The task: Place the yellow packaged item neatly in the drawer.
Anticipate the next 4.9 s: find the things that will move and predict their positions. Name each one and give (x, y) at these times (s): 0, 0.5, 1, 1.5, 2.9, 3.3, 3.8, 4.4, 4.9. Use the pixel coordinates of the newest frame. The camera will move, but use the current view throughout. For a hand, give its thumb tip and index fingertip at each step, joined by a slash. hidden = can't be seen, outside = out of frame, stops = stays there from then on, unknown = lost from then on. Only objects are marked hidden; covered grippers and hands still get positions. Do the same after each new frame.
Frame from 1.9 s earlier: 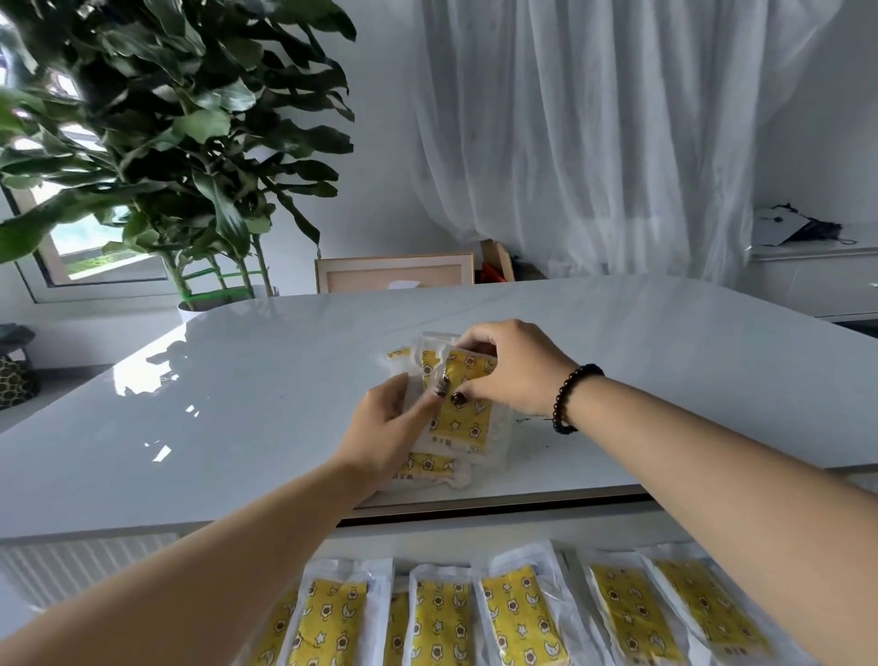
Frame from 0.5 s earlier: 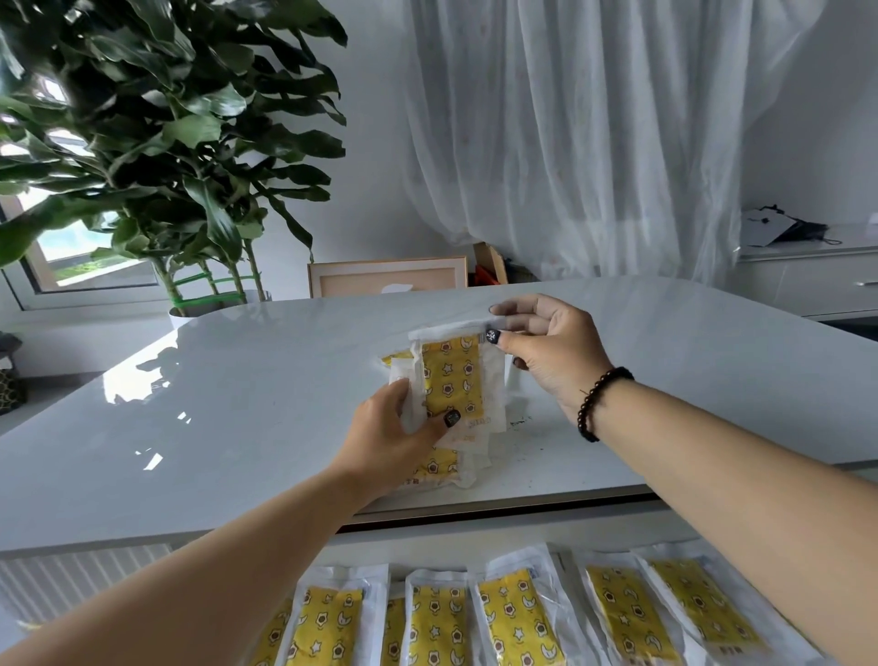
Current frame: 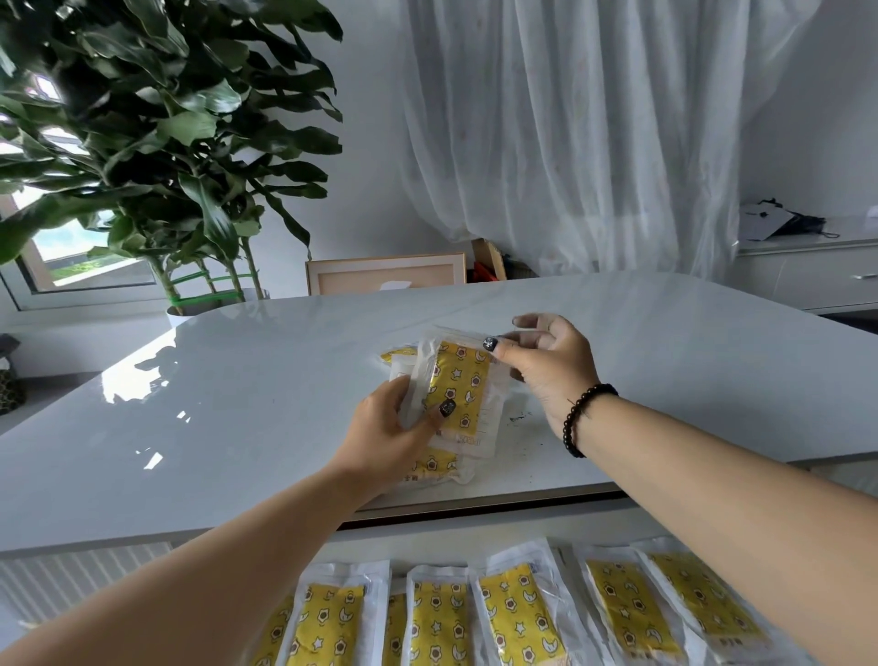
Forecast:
yellow patterned packet: (457, 390) (471, 392) (547, 424) (585, 551) hidden (706, 596) stops
yellow patterned packet: hidden hidden (369, 437) (350, 550) (380, 598) (438, 534) (551, 528) (781, 581) (758, 570)
left hand: (445, 407)/(440, 399) (453, 411)/(442, 411) (359, 436)/(365, 395) (345, 540)/(398, 421) (388, 591)/(389, 458) (439, 521)/(406, 492) (498, 527)/(503, 523) (597, 538)/(607, 540) (533, 550)/(551, 555)
right hand: (486, 344)/(510, 322) (463, 382)/(480, 368) (543, 416)/(545, 387) (543, 531)/(568, 463) (578, 541)/(616, 569) (516, 502)/(511, 521) (555, 513)/(556, 498) (778, 573)/(804, 555) (780, 550)/(786, 530)

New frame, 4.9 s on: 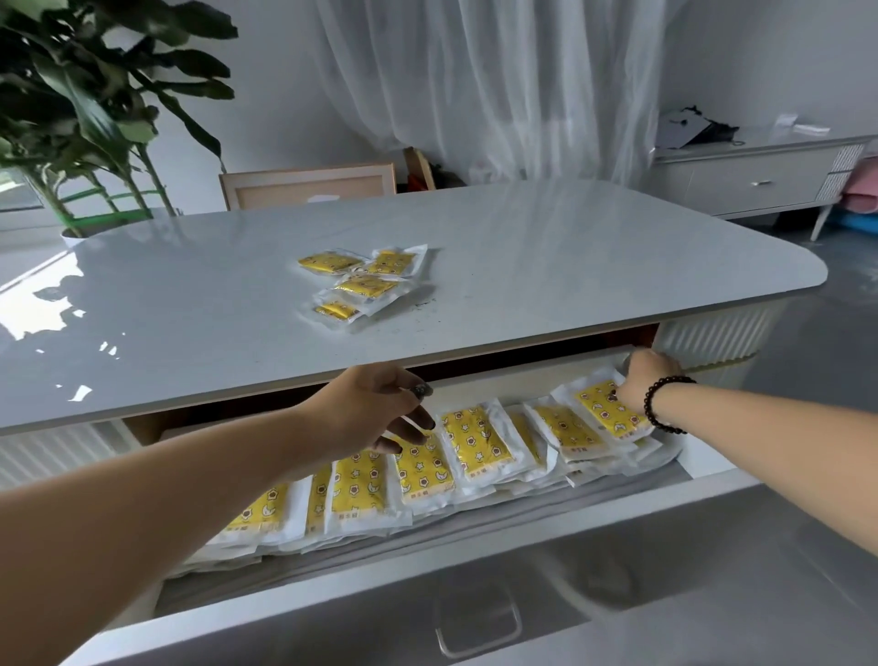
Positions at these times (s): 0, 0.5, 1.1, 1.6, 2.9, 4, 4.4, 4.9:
small stack of yellow packets: (359, 294) (359, 294) (359, 294) (352, 285) (341, 255) (347, 270) (311, 266) (259, 256)
left hand: (417, 394)/(433, 396) (396, 377)/(410, 379) (320, 302)/(299, 295) (341, 290)/(299, 247) (315, 277)/(301, 263) (327, 287)/(313, 258) (312, 279)/(303, 258) (263, 266)/(236, 250)
right hand: (625, 390)/(634, 378) (584, 393)/(575, 388) (413, 284)/(411, 283) (381, 284)/(394, 259) (388, 246)/(391, 232) (371, 277)/(373, 260) (392, 228)/(402, 211) (364, 246)/(425, 232)

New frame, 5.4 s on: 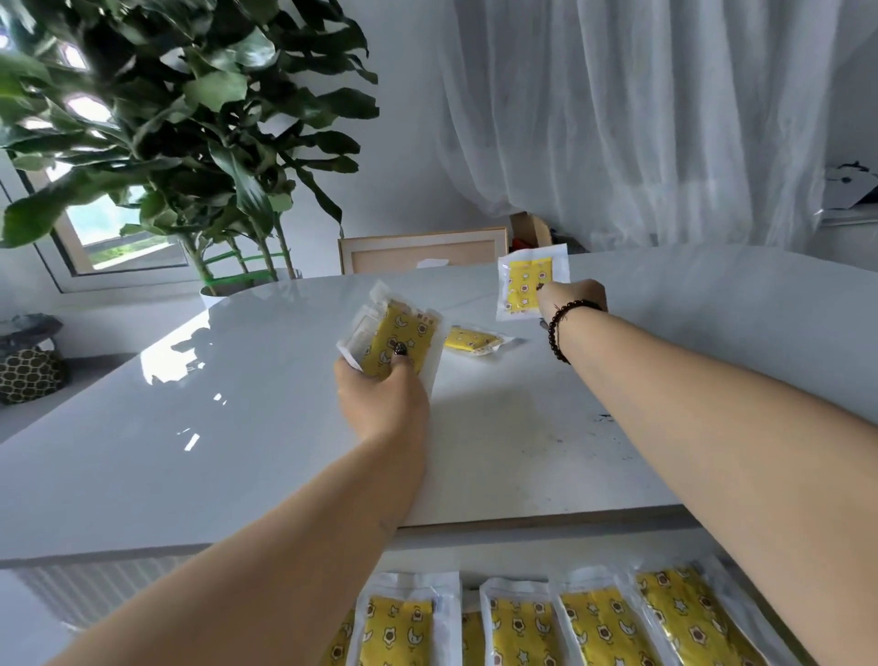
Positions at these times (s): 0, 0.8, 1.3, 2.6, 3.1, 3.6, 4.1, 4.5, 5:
small stack of yellow packets: (398, 341) (417, 348) (501, 406) (509, 492) (517, 575) outside (459, 656) (417, 649) outside
yellow patterned packet: (530, 283) (528, 334) (644, 417) (588, 386) (604, 456) (651, 541) (695, 610) (612, 641) (563, 630)
yellow patterned packet: (472, 341) (517, 352) hidden hidden hidden hidden hidden hidden hidden
left hand: (396, 355)/(374, 341) (416, 369)/(331, 313) (466, 405)/(485, 348) (491, 496)/(531, 450) (584, 517)/(555, 513) (597, 550)/(571, 589) (438, 641)/(488, 662) (390, 626)/(433, 654) (356, 644)/(386, 664)
right hand: (542, 298)/(555, 295) (562, 331)/(574, 331) (698, 395)/(628, 334) (648, 381)/(648, 350) (670, 448)/(678, 411) (655, 549)/(634, 478) (686, 604)/(677, 562) (620, 625)/(637, 618) (567, 617)/(596, 549)

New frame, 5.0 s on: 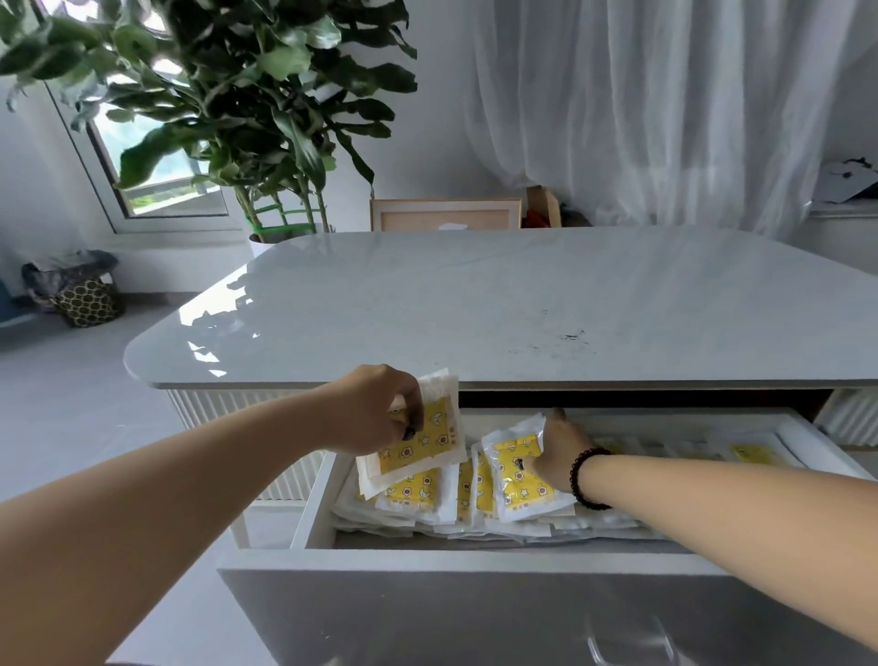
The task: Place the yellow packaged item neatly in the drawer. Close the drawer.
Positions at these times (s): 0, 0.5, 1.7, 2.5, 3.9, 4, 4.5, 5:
small stack of yellow packets: (416, 433) (468, 440) (710, 471) (682, 472) hidden hidden hidden hidden
white drawer with metal handle: (576, 563) (576, 563) (576, 563) (576, 563) (583, 490) (578, 479) (566, 451) (568, 446)
left hand: (404, 423)/(421, 429) (463, 425)/(462, 391) (634, 404)/(630, 370) (557, 409)/(571, 394) (479, 424)/(474, 369) (469, 417)/(455, 355) (458, 394)/(446, 354) (450, 387)/(442, 350)
right hand: (526, 455)/(552, 423) (527, 431)/(529, 389) (709, 471)/(747, 461) (681, 421)/(695, 412) (601, 419)/(609, 370) (603, 415)/(605, 359) (613, 393)/(619, 359) (615, 385)/(617, 355)

